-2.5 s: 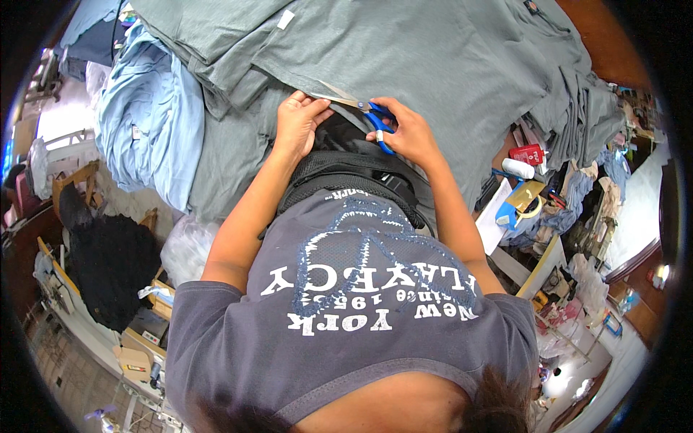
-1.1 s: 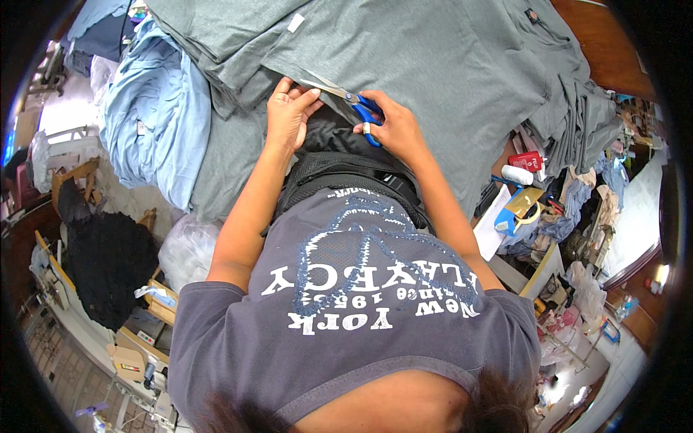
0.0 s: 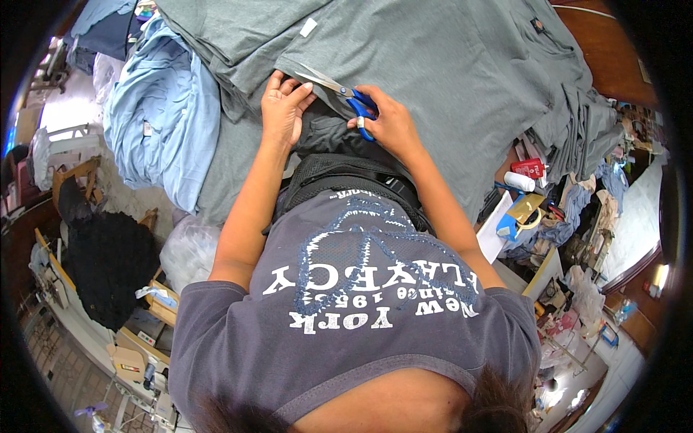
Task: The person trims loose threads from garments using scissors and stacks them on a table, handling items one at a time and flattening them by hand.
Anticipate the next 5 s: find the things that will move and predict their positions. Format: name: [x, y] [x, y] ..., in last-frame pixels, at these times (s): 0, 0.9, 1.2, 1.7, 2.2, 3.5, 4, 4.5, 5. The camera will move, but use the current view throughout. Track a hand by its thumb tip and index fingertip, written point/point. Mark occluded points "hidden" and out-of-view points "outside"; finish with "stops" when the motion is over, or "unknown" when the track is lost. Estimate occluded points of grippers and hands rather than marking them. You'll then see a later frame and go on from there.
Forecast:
blue-handled scissors: [346, 93] [399, 102] [501, 177] [434, 186] [521, 209] [498, 160] [452, 144] outside [438, 194]
gray Dickies T-shirt: [417, 60] [416, 72] [430, 107] [413, 98] [438, 106] [432, 94] [429, 93] [460, 79] [425, 77]
left hand: [311, 86]/[294, 66] [319, 89]/[312, 76] [320, 61]/[319, 73] [326, 62]/[318, 40] [309, 94]/[323, 65] [321, 85]/[339, 76] [313, 110]/[315, 93] [451, 164]/[439, 169] [420, 171]/[420, 154]
right hand: [353, 122]/[363, 92] [392, 121]/[406, 101] [486, 182]/[502, 180] [433, 201]/[450, 186] [507, 213]/[518, 209] [483, 161]/[495, 160] [451, 163]/[465, 151] outside [427, 211]/[442, 198]

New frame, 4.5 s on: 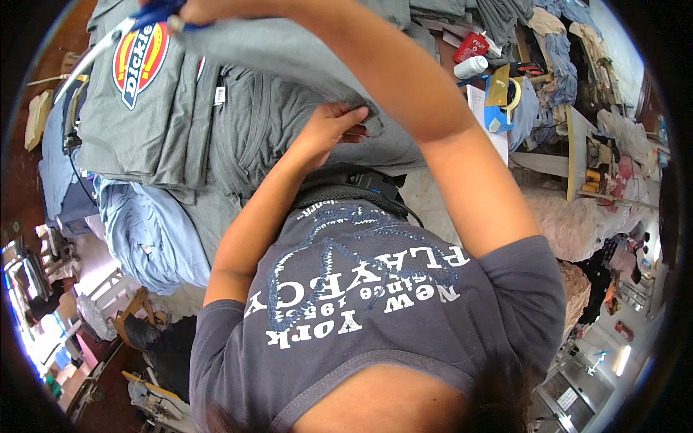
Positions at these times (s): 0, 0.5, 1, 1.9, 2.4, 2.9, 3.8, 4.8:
blue-handled scissors: [130, 24] [393, 141] [396, 146] [386, 138] [383, 132] [384, 135] [362, 118] [360, 118]
gray Dickies T-shirt: [281, 45] [285, 61] [295, 68] [290, 71] [284, 64] [284, 64] [276, 58] [274, 53]
left hand: [367, 110]/[367, 121] [350, 136]/[342, 122] [367, 138]/[354, 115] [361, 133]/[352, 116] [352, 125]/[331, 101] [343, 121]/[318, 95] [330, 113]/[305, 87] [312, 101]/[286, 79]
right hand: outside [393, 164]/[402, 142] [399, 175]/[409, 147] [388, 166]/[397, 135] [383, 163]/[394, 132] [385, 163]/[396, 139] [363, 149]/[376, 118] [359, 147]/[373, 119]

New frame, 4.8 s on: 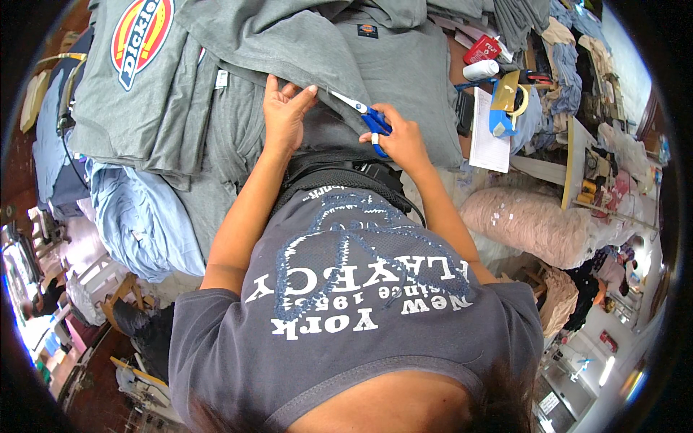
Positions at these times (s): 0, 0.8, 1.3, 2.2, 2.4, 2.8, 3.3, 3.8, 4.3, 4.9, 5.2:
blue-handled scissors: [365, 110] [344, 92] [340, 88] [333, 89] [320, 80] [326, 85] [321, 83] [322, 85] [327, 91] [393, 102] [348, 96]
gray Dickies T-shirt: [281, 38] [278, 33] [275, 29] [274, 24] [272, 25] [272, 24] [273, 25] [273, 25] [284, 28] stops
left hand: [317, 90]/[292, 65] [307, 84]/[277, 59] [299, 79]/[266, 55] [283, 72]/[255, 52] [284, 73]/[256, 52] [277, 69]/[253, 52] [278, 72]/[254, 53] [279, 72]/[254, 55] [272, 74]/[260, 65] [284, 77]/[281, 67] [292, 80]/[285, 63]
right hand: [363, 140]/[379, 112] [345, 125]/[361, 94] [337, 119]/[355, 90] [331, 115]/[345, 86] [324, 110]/[339, 82] [324, 112]/[339, 84] [318, 113]/[335, 82] [320, 113]/[334, 83] [333, 113]/[342, 86] [385, 123]/[399, 104] [350, 122]/[364, 94]

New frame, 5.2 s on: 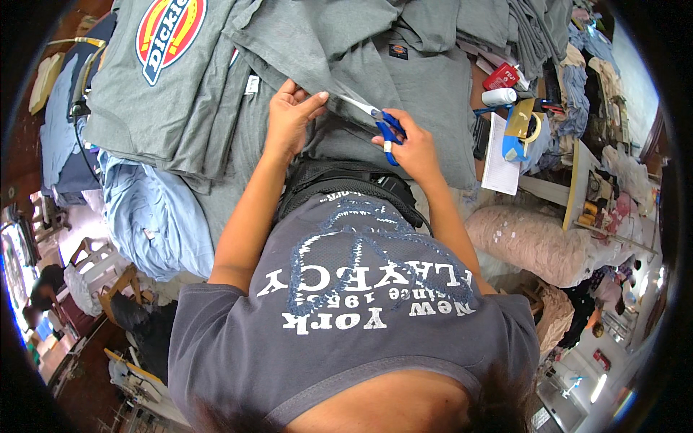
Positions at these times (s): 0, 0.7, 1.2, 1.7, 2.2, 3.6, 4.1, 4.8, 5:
blue-handled scissors: [377, 115] [367, 107] [358, 96] [357, 92] [362, 97] [354, 91] [376, 89] [459, 131] [501, 144]
gray Dickies T-shirt: [319, 43] [321, 39] [321, 36] [321, 37] [322, 34] [318, 34] [313, 40] [345, 59] [362, 57]
left hand: [325, 94]/[317, 76] [326, 86]/[311, 63] [329, 87]/[311, 58] [326, 82]/[302, 54] [326, 79]/[300, 50] [321, 82]/[287, 50] [328, 88]/[304, 63] [287, 66]/[275, 56] [324, 60]/[312, 47]
right hand: [377, 141]/[392, 115] [373, 136]/[381, 111] [357, 130]/[375, 102] [355, 127]/[375, 98] [360, 128]/[377, 103] [351, 124]/[368, 95] [368, 118]/[390, 94] [452, 156]/[461, 134] [489, 159]/[500, 145]

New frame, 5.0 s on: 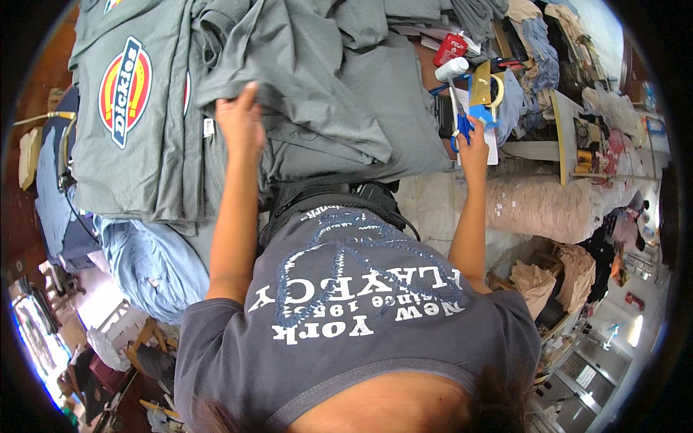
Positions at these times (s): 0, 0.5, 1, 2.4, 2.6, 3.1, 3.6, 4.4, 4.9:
gray Dickies T-shirt: [298, 74] [324, 60] [328, 63] [320, 193] [330, 186] [342, 156] [327, 113] [305, 73] [321, 127]
left hand: [263, 87]/[250, 78] [379, 149]/[400, 132] [351, 101]/[346, 85] [259, 202]/[270, 185] [262, 173]/[272, 165] [181, 154]/[177, 115] unknown
right hand: [460, 136]/[467, 118] [415, 131]/[417, 107] [445, 137]/[440, 131] [389, 202]/[375, 184] [403, 162]/[390, 153] [491, 125]/[482, 96] outside [490, 109]/[501, 106] [519, 101]/[519, 88]

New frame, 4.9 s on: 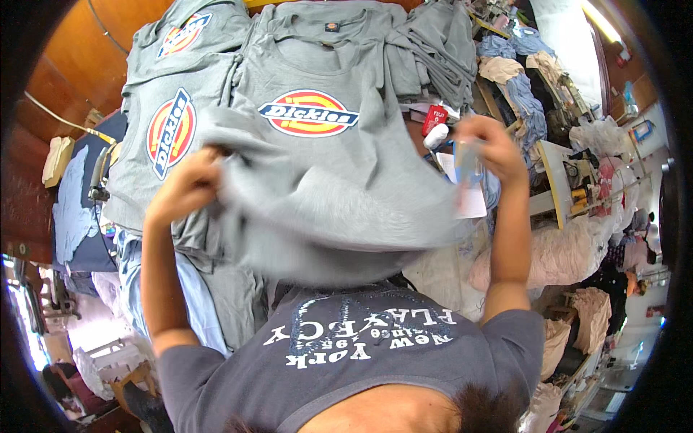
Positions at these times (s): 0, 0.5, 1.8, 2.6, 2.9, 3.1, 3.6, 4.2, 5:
gray Dickies T-shirt: [325, 173] hidden [320, 201] [328, 197] [329, 197] [331, 195] [328, 206] [325, 196] [355, 217]

